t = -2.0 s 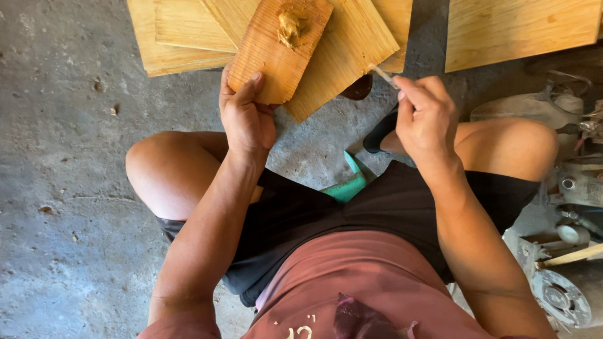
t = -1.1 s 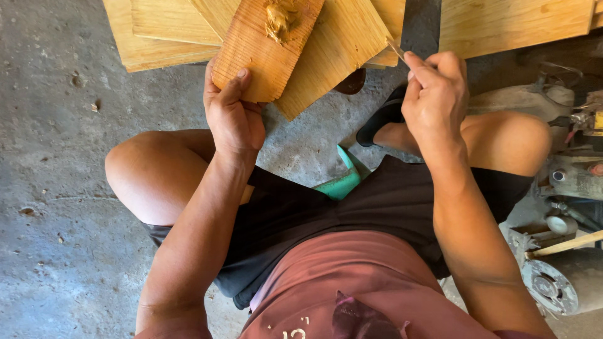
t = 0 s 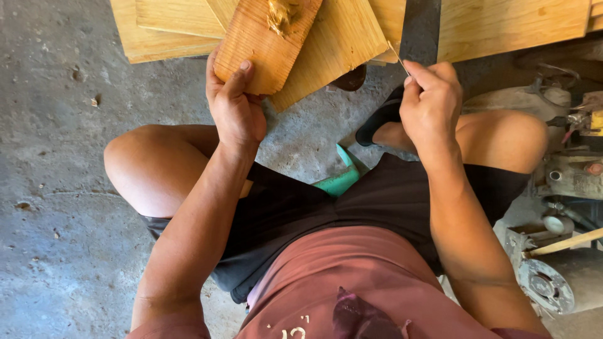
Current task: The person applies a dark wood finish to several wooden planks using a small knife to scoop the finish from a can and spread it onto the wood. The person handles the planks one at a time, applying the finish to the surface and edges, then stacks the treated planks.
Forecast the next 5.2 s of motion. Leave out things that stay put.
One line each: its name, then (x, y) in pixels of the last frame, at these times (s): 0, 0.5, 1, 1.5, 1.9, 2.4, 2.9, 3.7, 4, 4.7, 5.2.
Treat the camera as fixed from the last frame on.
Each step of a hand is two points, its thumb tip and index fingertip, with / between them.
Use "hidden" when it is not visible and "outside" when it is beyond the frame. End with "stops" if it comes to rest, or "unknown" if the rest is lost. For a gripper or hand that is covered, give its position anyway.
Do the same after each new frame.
small knife with dark handle: (402, 63) (397, 68) (393, 75) (376, 87) (375, 82) (378, 80) (408, 71) (471, 93) (507, 94) (479, 74) (441, 59)
small wooden palette with putty: (269, 36) (269, 37) (270, 39) (271, 41) (268, 42) (271, 41) (311, 22) (418, 48) (460, 42) (416, 37) (349, 47)
long plain wooden plank: (330, 38) (330, 38) (330, 38) (330, 38) (330, 38) (330, 38) (330, 38) (330, 38) outside outside outside
left hand: (243, 63)/(229, 39) (244, 63)/(229, 38) (245, 62)/(231, 37) (245, 64)/(232, 39) (245, 64)/(230, 39) (248, 63)/(233, 38) (279, 61)/(276, 34) (347, 114)/(347, 94) (293, 92)/(275, 86) (383, 124)/(360, 78) (336, 91)/(332, 62)
right hand: (405, 81)/(401, 64) (408, 85)/(403, 69) (400, 90)/(396, 74) (385, 90)/(380, 74) (388, 88)/(383, 71) (389, 88)/(386, 70) (410, 85)/(410, 77) (434, 90)/(435, 85) (484, 77)/(480, 91) (446, 75)/(449, 72) (439, 77)/(455, 50)

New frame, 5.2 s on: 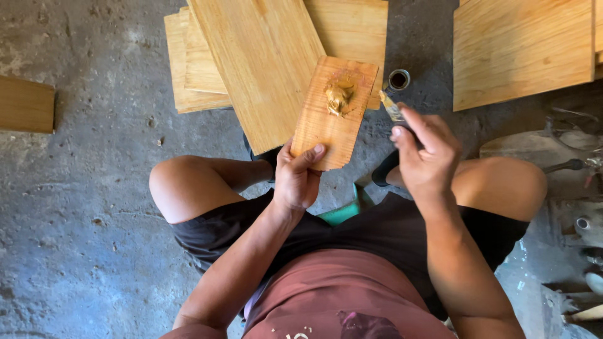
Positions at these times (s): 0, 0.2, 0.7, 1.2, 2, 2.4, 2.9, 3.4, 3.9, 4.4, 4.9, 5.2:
small knife with dark handle: (397, 116) (384, 104) (349, 144) (517, 101) (427, 107) (407, 104) (411, 112) (425, 84) (448, 40) (378, 25) (336, 110) (298, 130)
small wooden palette with putty: (334, 113) (341, 117) (305, 107) (389, 94) (351, 122) (362, 136) stops
open can of wood finish: (399, 80) (399, 80) (399, 80) (399, 80) (399, 80) (399, 80) (399, 80) (387, 43) (417, 39) (237, 104) outside outside
long plain wooden plank: (256, 57) (256, 57) (256, 57) (256, 57) (256, 57) (256, 57) (256, 57) (256, 57) (256, 57) (235, 53) (201, 66) (201, 66)
left hand: (319, 147)/(318, 126) (322, 154)/(321, 132) (295, 147)/(293, 124) (353, 145)/(356, 114) (340, 132)/(333, 131) (349, 143)/(336, 144) (387, 134)/(384, 121) (349, 156)/(348, 136) (272, 170)/(256, 145) (227, 122)/(204, 126) (292, 157)/(253, 114) (281, 153)/(245, 116)
right hand: (400, 129)/(404, 109) (387, 121)/(389, 102) (359, 154)/(353, 140) (519, 124)/(528, 112) (427, 104)/(424, 103) (404, 119)/(404, 96) (414, 118)/(417, 121) (377, 86)/(394, 49) (425, 62)/(447, 52) (363, 63)/(390, 22) (344, 131)/(330, 95) (332, 131)/(310, 123)

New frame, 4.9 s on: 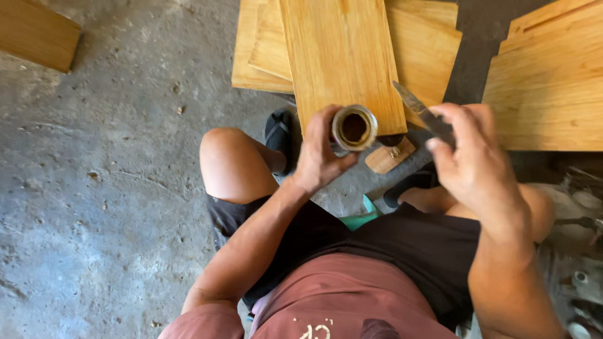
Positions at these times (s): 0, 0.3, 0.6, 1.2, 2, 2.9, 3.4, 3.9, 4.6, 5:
small knife with dark handle: (431, 121) (391, 128) (370, 128) (396, 41) (390, 37) (386, 29) (378, 47) (393, 59) (413, 75) (432, 41)
open can of wood finish: (352, 128) (347, 125) (348, 127) (299, 61) (301, 63) (305, 66) (305, 70) (295, 70) (300, 70) (358, 74)
left hand: (358, 153)/(339, 104) (349, 147)/(339, 104) (351, 153)/(344, 109) (323, 93)/(299, 57) (322, 98)/(298, 60) (322, 100)/(298, 60) (323, 98)/(299, 60) (311, 96)/(284, 59) (313, 95)/(288, 57) (369, 102)/(342, 54)
right hand: (428, 141)/(433, 106) (424, 138)/(406, 126) (379, 129)/(374, 122) (410, 54)/(400, 41) (403, 48)/(394, 36) (407, 40)/(394, 32) (394, 45)/(384, 33) (393, 79)/(378, 49) (414, 82)/(414, 73) (438, 55)/(439, 53)

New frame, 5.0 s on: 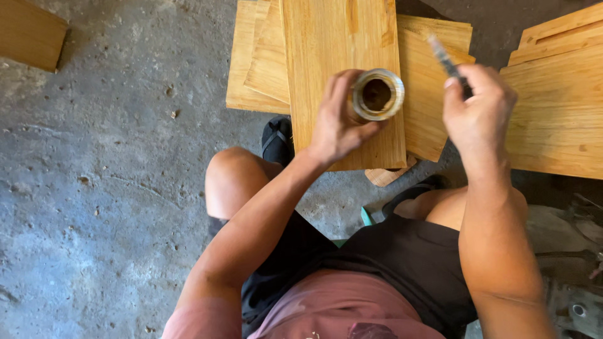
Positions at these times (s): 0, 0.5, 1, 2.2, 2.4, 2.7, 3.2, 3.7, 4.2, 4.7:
small knife with dark handle: (450, 69) (531, 57) (425, 47) (424, 58) (456, 97) (489, 107) (456, 105) (449, 113) (426, 135) (400, 167)
open can of wood finish: (375, 95) (458, 78) hidden hidden (467, 105) stops
long plain wooden plank: (342, 55) (342, 55) (349, 60) (345, 76) (350, 100) (286, 114) (397, 97) (386, 84) (353, 97) (373, 101)
left hand: (381, 121)/(360, 72) (449, 103)/(441, 54) (318, 115)/(285, 100) (324, 119)/(324, 122) (320, 126)/(320, 120) (263, 140)/(250, 138) (351, 175)/(351, 149) (330, 184)/(333, 154) (321, 185)/(316, 162) (322, 193)/(317, 166)
right hand: (455, 83)/(456, 81) (529, 82)/(528, 80) (435, 61)/(433, 40) (435, 70)/(428, 49) (463, 111)/(461, 91) (470, 120)/(470, 122) (407, 95)/(412, 103) (410, 114)/(411, 114) (394, 144)/(404, 138) (397, 177)/(402, 158)

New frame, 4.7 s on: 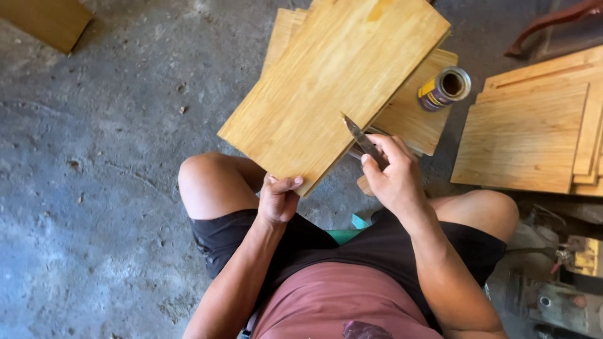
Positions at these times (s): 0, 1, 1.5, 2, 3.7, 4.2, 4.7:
small knife with dark handle: (367, 145) outside outside outside outside outside outside
long plain wooden plank: (334, 85) (498, 56) (505, 76) (474, 63) hidden hidden (519, 84)
left hand: (299, 181)/(293, 156) (579, 25)/(575, 25) (577, 35)/(555, 38) (577, 42)/(555, 43) unknown
right hand: (365, 155)/(368, 136) outside outside outside outside outside outside

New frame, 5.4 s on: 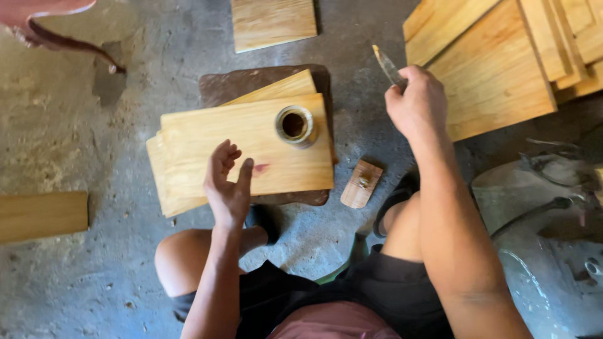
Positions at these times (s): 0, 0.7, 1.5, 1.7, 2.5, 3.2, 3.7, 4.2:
small knife with dark handle: (394, 74) (364, 64) (310, 94) (304, 96) (333, 168) (343, 109) (265, 204) (302, 172)
open can of wood finish: (296, 126) (296, 126) (296, 126) (290, 118) (211, 204) (232, 217) (249, 200) (222, 202)
wooden plank with reddish knot: (247, 148) (247, 148) (252, 137) (252, 138) (241, 161) (264, 133) (236, 148) (236, 148)
left hand: (250, 159)/(230, 139) (244, 178)/(223, 159) (191, 192)/(173, 197) (197, 201)/(182, 210) (232, 212)/(195, 196) (249, 227)/(213, 206) (263, 217)/(232, 187) (243, 211)/(204, 192)
right hand: (395, 83)/(403, 72) (373, 78)/(369, 67) (309, 104)/(314, 96) (294, 131)/(310, 102) (310, 195)/(325, 168) (341, 133)/(350, 120) (289, 208)/(273, 198) (313, 178)/(310, 176)

